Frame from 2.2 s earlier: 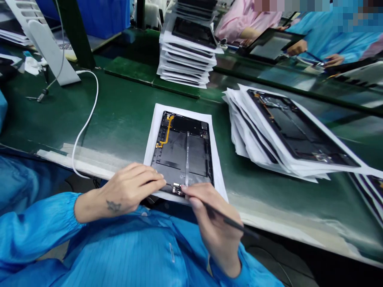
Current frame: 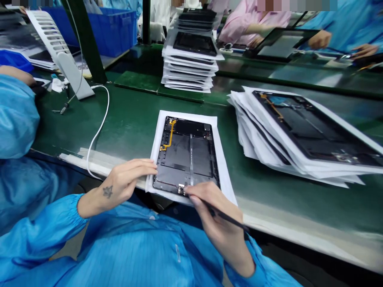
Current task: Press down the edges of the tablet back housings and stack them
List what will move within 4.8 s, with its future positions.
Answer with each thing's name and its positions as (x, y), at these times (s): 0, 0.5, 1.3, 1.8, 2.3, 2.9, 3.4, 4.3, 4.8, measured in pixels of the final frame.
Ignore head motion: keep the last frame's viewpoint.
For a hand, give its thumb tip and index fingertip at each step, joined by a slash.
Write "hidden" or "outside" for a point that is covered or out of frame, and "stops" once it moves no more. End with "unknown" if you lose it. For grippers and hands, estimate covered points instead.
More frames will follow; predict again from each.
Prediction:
black tablet back housing on white sheet: (187, 158) (187, 158) (190, 158) (203, 58) (205, 32) (197, 40) stops
black tablet back housing on white sheet: (311, 126) (311, 126) (311, 126) (311, 126) (311, 126) (306, 125) (298, 116) (188, 164) (189, 161)
thin black pry tool: (223, 215) (201, 196) (202, 194) (247, 169) (250, 187) (329, 169) (293, 186) (210, 224) (208, 239)
left hand: (138, 172)/(160, 175) (144, 178)/(158, 181) (165, 146)/(159, 136) (203, 21)/(197, 26) (209, 31)/(209, 12) (284, 156)/(282, 158) (374, 97)/(309, 112) (156, 171)/(163, 169) (159, 183)/(157, 188)
right hand: (192, 195)/(184, 194) (180, 186)/(173, 188) (187, 182)/(179, 186) (233, 164)/(214, 165) (259, 177)/(241, 160) (341, 166)/(313, 164) (321, 140)/(298, 147) (192, 204)/(181, 196) (188, 207)/(174, 194)

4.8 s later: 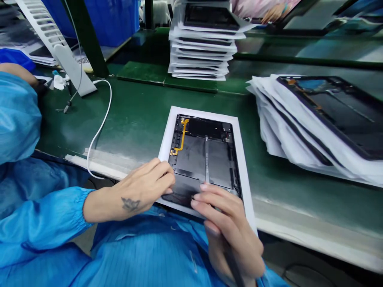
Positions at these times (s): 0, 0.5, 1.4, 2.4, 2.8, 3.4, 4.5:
thin black pry tool: (230, 261) (177, 216) (180, 218) (170, 221) (194, 206) hidden hidden
left hand: (168, 186)/(166, 191) (161, 184)/(167, 181) (161, 182)/(164, 183) (146, 188)/(159, 180) (153, 193)/(161, 184) (164, 190)/(176, 168) (165, 190)/(176, 171)
right hand: (203, 217)/(186, 203) (181, 191)/(168, 192) (175, 192)/(169, 183) (170, 197)/(162, 185) (175, 223)/(176, 171) (184, 189)/(165, 176) (169, 188)/(170, 189)

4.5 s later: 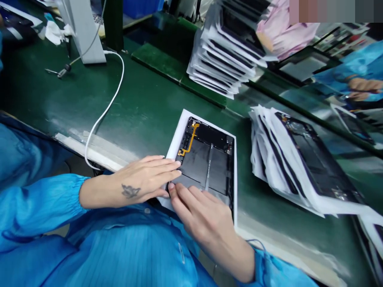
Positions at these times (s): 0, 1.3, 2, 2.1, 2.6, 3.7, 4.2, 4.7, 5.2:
black tablet back housing on white sheet: (205, 163) (205, 163) (205, 163) (205, 163) (205, 163) (205, 163) (210, 172) (242, 71) (268, 17)
thin black pry tool: hidden (215, 266) (219, 212) (218, 210) (215, 216) (211, 266) (250, 255) (275, 203) (255, 214)
left hand: (168, 194)/(183, 177) (160, 193)/(171, 191) (171, 202)/(181, 193) (172, 203)/(181, 193) (171, 200)/(180, 192) (183, 204)/(190, 197) (188, 154)/(184, 135) (267, 26)/(253, 31) (279, 26)/(287, 1)
right hand: (176, 194)/(172, 193) (195, 219)/(189, 215) (195, 196)/(187, 197) (191, 194)/(183, 196) (187, 196)/(181, 199) (195, 223)/(188, 217) (221, 222)/(219, 223) (268, 200)/(242, 189) (247, 202)/(238, 185)

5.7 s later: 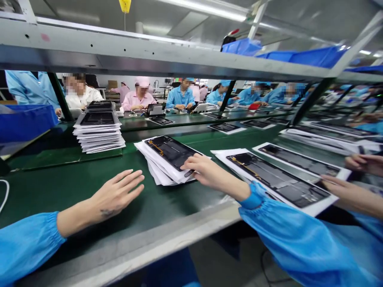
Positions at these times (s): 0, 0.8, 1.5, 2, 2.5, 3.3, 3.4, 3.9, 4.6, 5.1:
black tablet back housing on white sheet: (172, 152) (148, 162) (120, 210) stops
thin black pry tool: (189, 173) (146, 209) outside outside (97, 271) (91, 286) outside outside hidden hidden
left hand: (131, 192)/(141, 188) (136, 159)/(139, 161) (81, 241)/(89, 240) (84, 244)/(81, 258) (77, 247)/(82, 237) (73, 258)/(78, 259) (73, 260)/(80, 256) (59, 272)/(72, 253) (55, 269)/(71, 251) (81, 267)/(91, 231)
right hand: (194, 170)/(182, 171) (146, 191)/(140, 197) (98, 275)/(80, 273) (106, 265)/(87, 257) (93, 249)/(87, 265) (99, 253)/(81, 256) (98, 252)/(82, 255) (93, 256)/(80, 258) (98, 244)/(91, 242) (97, 250)/(80, 255)

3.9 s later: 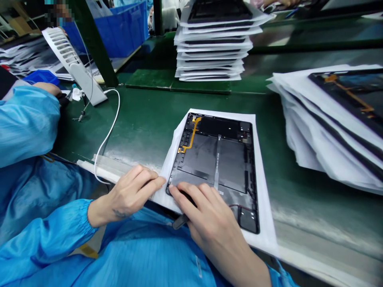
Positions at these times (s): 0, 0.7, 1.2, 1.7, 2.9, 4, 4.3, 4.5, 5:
thin black pry tool: (181, 221) hidden hidden hidden hidden (269, 253) (243, 257) (248, 258) (202, 261)
left hand: (156, 187)/(166, 180) (154, 184)/(165, 178) (171, 194)/(183, 173) (173, 193)/(184, 175) (172, 194)/(184, 174) (156, 185)/(168, 173) (157, 189)/(169, 185) stops
right hand: (189, 200)/(172, 188) (199, 197)/(187, 187) (190, 194)/(172, 186) (185, 191)/(172, 186) (182, 192)/(173, 187) (219, 208)/(218, 183) (239, 268)/(194, 216) (256, 283)/(207, 213) (190, 220)/(176, 210)

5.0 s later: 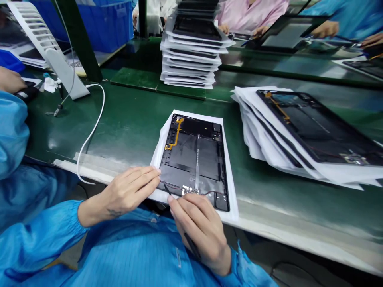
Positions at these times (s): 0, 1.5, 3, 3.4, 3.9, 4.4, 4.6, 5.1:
thin black pry tool: (189, 241) (196, 201) (220, 244) (231, 246) hidden hidden hidden hidden
left hand: (149, 186)/(159, 180) (147, 186)/(160, 184) (150, 163)/(146, 166) (151, 165)/(147, 167) (156, 189)/(170, 163) (156, 187)/(170, 165) stops
right hand: (177, 209)/(166, 201) (176, 189)/(168, 188) (200, 210)/(192, 204) (207, 215)/(198, 203) (182, 189)/(171, 165) (179, 184)/(162, 176) (180, 187)/(160, 174) (180, 185)/(162, 179)

